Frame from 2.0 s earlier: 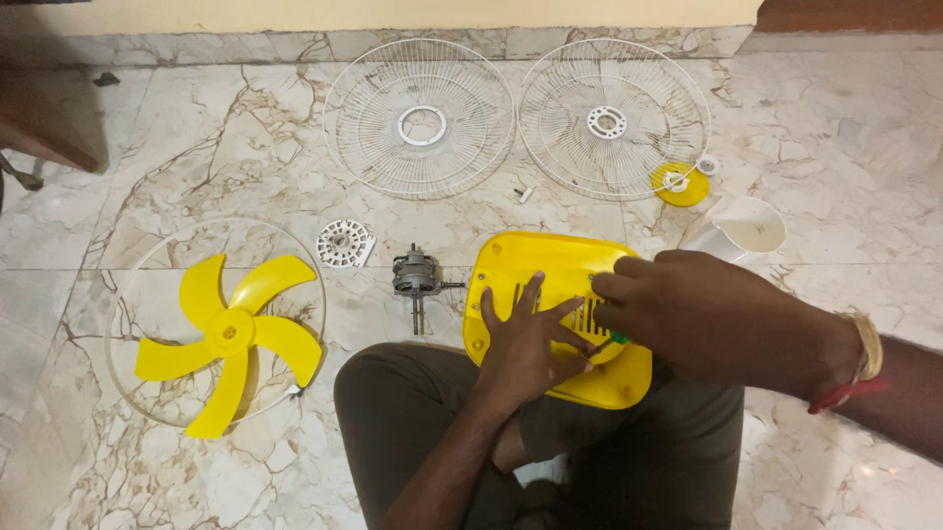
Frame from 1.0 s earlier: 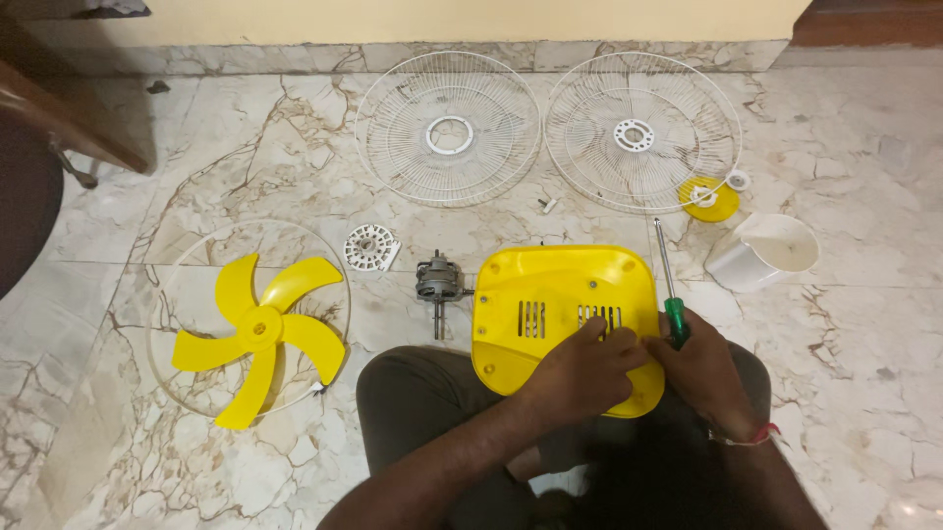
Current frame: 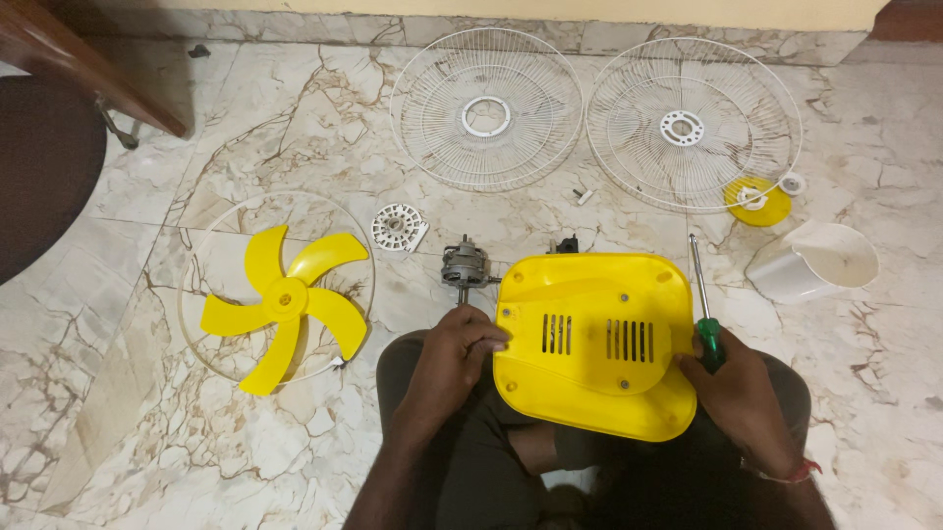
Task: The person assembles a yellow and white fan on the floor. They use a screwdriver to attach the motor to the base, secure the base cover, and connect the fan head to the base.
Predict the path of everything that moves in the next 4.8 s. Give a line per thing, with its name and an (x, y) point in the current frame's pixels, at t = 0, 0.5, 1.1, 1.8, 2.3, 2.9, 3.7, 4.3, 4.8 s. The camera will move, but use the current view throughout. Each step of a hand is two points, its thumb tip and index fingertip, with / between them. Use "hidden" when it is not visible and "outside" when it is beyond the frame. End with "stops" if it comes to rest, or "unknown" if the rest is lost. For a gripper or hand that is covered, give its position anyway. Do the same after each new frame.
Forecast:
green-handled screwdriver: (706, 314) (706, 315) (702, 315) (602, 332) (555, 320) (551, 319) hidden hidden hidden
left hand: (497, 346)/(502, 336) (500, 346)/(507, 337) (507, 358)/(505, 328) (512, 343)/(512, 321) (512, 340)/(513, 318) (511, 342)/(513, 319) (516, 344)/(518, 319) (522, 344)/(523, 325) (519, 340)/(516, 315)
right hand: (677, 359)/(695, 347) (679, 359)/(697, 353) (675, 359)/(694, 347) (636, 346)/(624, 316) (587, 339)/(575, 307) (584, 346)/(568, 312) (534, 343)/(528, 329) (524, 321)/(531, 308) (539, 357)/(551, 336)

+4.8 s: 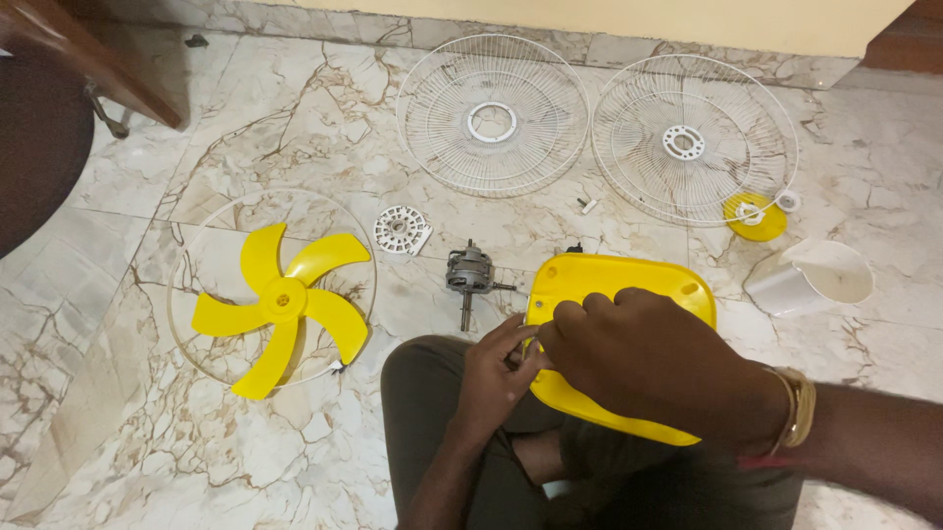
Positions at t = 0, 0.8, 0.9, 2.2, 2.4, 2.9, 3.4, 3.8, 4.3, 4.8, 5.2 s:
yellow and white fan base with neck: (620, 349) (621, 354) (614, 350) (628, 358) (627, 355) (637, 365) (646, 367) (640, 358) (634, 359) (629, 359) (643, 372)
green-handled screwdriver: hidden hidden (545, 337) (555, 337) (557, 337) hidden hidden hidden hidden (565, 337) hidden
left hand: (541, 353)/(537, 327) (540, 349)/(537, 323) (537, 347)/(535, 328) (553, 349)/(553, 331) (551, 349)/(550, 329) (567, 356)/(566, 335) (574, 362)/(572, 346) (564, 352)/(564, 334) (559, 344)/(552, 307) (553, 342)/(550, 311) (573, 348)/(571, 318)
right hand: (574, 372)/(585, 351) (571, 357)/(554, 332) (577, 351)/(584, 334) (595, 354)/(575, 335) (595, 336)/(605, 329) (597, 336)/(615, 332) (606, 346)/(627, 335) (632, 348)/(606, 331) (611, 357)/(597, 339) (612, 349)/(625, 349) (608, 344)/(627, 340)

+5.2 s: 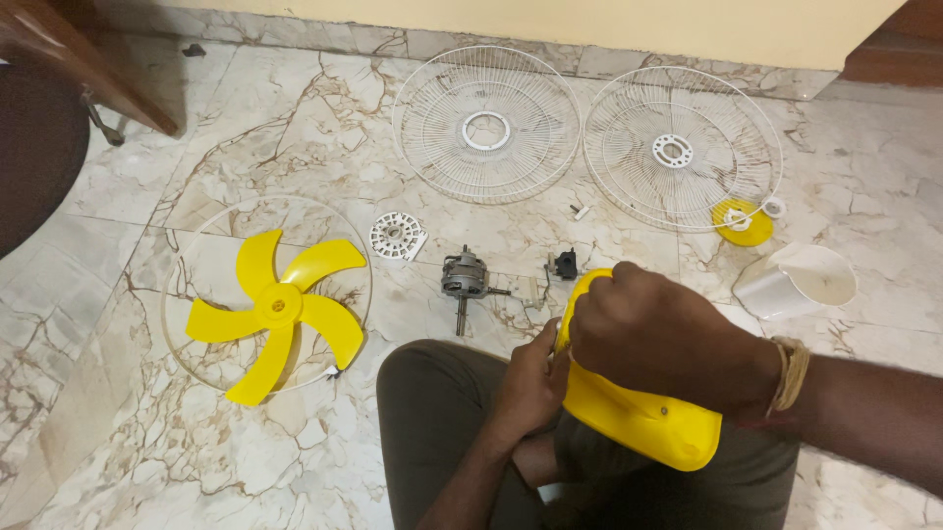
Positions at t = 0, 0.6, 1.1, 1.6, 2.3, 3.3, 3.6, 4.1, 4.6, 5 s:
yellow and white fan base with neck: (639, 371) (646, 376) (640, 374) (648, 381) (641, 408) (616, 318) (651, 292) (626, 285) (606, 307) (576, 289)
white pivot bracket with link arm and black gearbox: (547, 277) (547, 277) (547, 277) (547, 277) (547, 277) (547, 277) (547, 277) (547, 277) (507, 267) (482, 221)
left hand: (571, 349)/(568, 319) (578, 352)/(575, 323) (565, 350)/(567, 318) (573, 359)/(577, 323) (564, 373)/(573, 333) (538, 308)/(540, 269) (483, 274)/(452, 236) (530, 316)/(523, 280) (491, 277)/(491, 265) (465, 213)/(456, 216)
right hand: (606, 342)/(624, 338) (607, 350)/(616, 346) (600, 344)/(615, 344) (578, 366)/(602, 360) (795, 457)/(828, 464) (653, 266)/(640, 236) (699, 256)/(688, 232) (669, 251)/(662, 232) (628, 278)/(645, 255) (610, 293)/(629, 268)

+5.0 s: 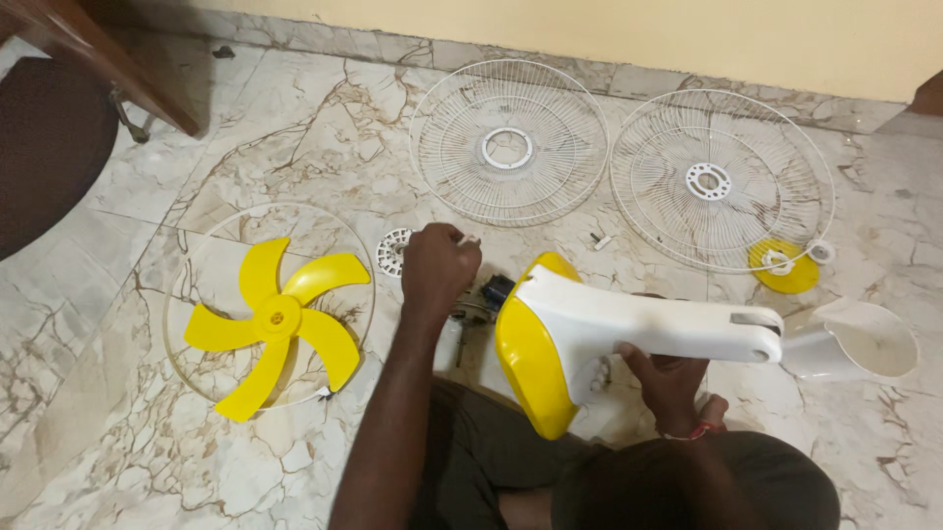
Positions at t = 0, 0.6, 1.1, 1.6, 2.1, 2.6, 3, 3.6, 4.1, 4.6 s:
yellow and white fan base with neck: (586, 336) (574, 344) (575, 327) (570, 329) (567, 334) (552, 328) (556, 326) (561, 324) (557, 333) (564, 342)
white pivot bracket with link arm and black gearbox: (474, 272) (491, 186) (552, 192) (592, 200) (605, 214) (594, 220) (589, 226) (575, 233) (579, 238) (581, 244)
metal pivot bolt: hidden hidden hidden hidden hidden hidden (613, 374) (613, 374) (613, 374) (617, 354)
left hand: (470, 247)/(463, 248) (453, 183)/(468, 197) (564, 206)/(579, 211) (611, 227)/(604, 237) (625, 248)/(609, 251) (593, 253)/(590, 253) (597, 266)/(591, 258) (583, 255)/(575, 260) (612, 249)/(583, 255) (606, 258)/(576, 270)
right hand: (623, 345)/(648, 318) (567, 311)/(603, 280) (562, 288)/(609, 257) (581, 280)/(620, 255) (582, 282)/(622, 267) (570, 291)/(608, 260) (596, 285)/(623, 233) (638, 279)/(635, 253) (618, 369)/(633, 372) (614, 374)/(630, 368)

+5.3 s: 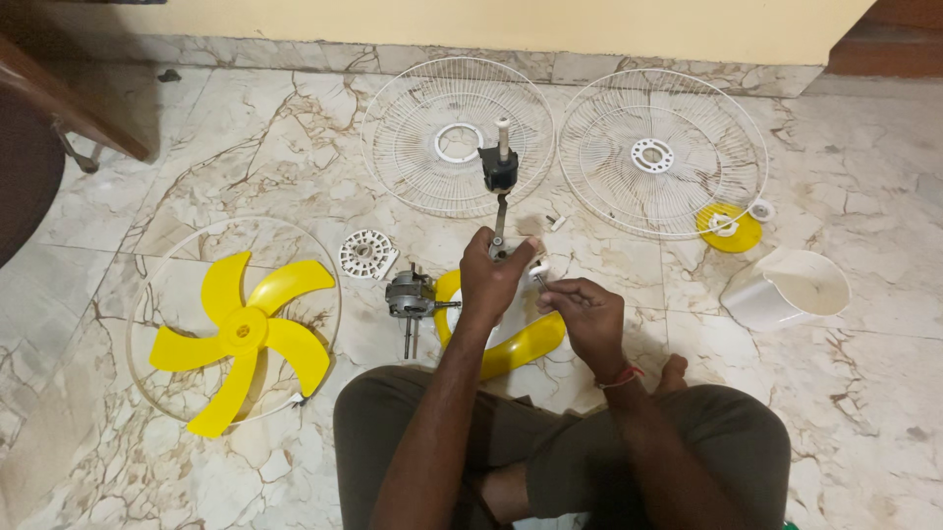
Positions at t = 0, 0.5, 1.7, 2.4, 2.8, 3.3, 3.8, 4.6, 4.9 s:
yellow and white fan base with neck: (501, 318) (494, 315) (503, 316) (504, 323) (519, 332) stops
white pivot bracket with link arm and black gearbox: (501, 228) (500, 224) (522, 224) (524, 228) (523, 239) (522, 252) (526, 249) (523, 265) (526, 261)
metal pivot bolt: (564, 294) (558, 296) (549, 276) (548, 282) (564, 278) (577, 275) (578, 281) (581, 289) hidden
left hand: (533, 241)/(514, 253) (530, 240)/(515, 249) (536, 277)/(534, 245) (528, 275)/(531, 247) (532, 280)/(539, 239) (533, 275)/(534, 232) (538, 290)/(543, 259) (545, 294)/(539, 253) (547, 293)/(538, 252)
right hand: (551, 294)/(548, 285) (542, 287)/(540, 281) (555, 279)/(552, 273) (555, 284)/(554, 278) (568, 278)/(565, 269) (572, 276)/(569, 263) (571, 284)/(568, 271) (589, 290)/(586, 281) (577, 286)/(574, 274)

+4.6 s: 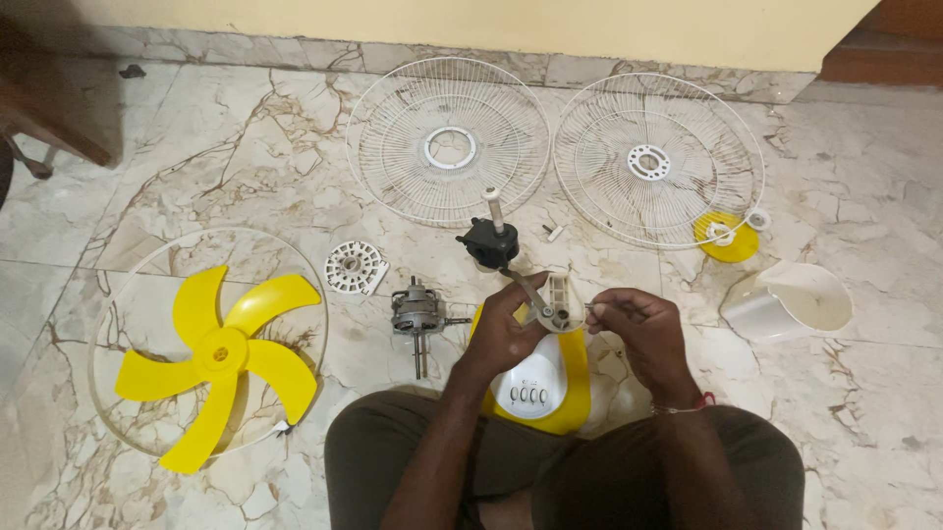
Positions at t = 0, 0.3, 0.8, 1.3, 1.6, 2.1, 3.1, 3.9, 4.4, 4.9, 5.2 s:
yellow and white fan base with neck: (533, 371) (530, 368) (528, 369) (526, 370) (529, 371) (527, 373) (531, 374) (508, 353) (505, 378) (505, 362) (508, 353)
white pivot bracket with link arm and black gearbox: (530, 287) (535, 283) (541, 291) (543, 289) (538, 283) (540, 287) (548, 286) (371, 266) (353, 267) (397, 274) (429, 274)
metal pivot bolt: (589, 309) hidden hidden hidden hidden hidden hidden (508, 307) (441, 311) (480, 299) (513, 286)
left hand: (556, 319)/(547, 274) (559, 318)/(547, 273) (561, 321)/(552, 277) (564, 323)/(554, 277) (559, 314)/(546, 272) (562, 314)/(551, 274) (587, 340)/(560, 280) (372, 290)/(413, 242) (344, 286)/(408, 242) (424, 291)/(461, 244) (469, 290)/(487, 240)
right hand: (600, 312)/(596, 301) (587, 308)/(584, 295) (592, 307)/(588, 293) (588, 302)/(583, 300) (589, 307)/(584, 299) (589, 300)/(582, 295) (597, 311)/(591, 299) (525, 318)/(522, 303) (458, 327)/(458, 316) (484, 305)/(485, 290) (516, 285)/(518, 264)

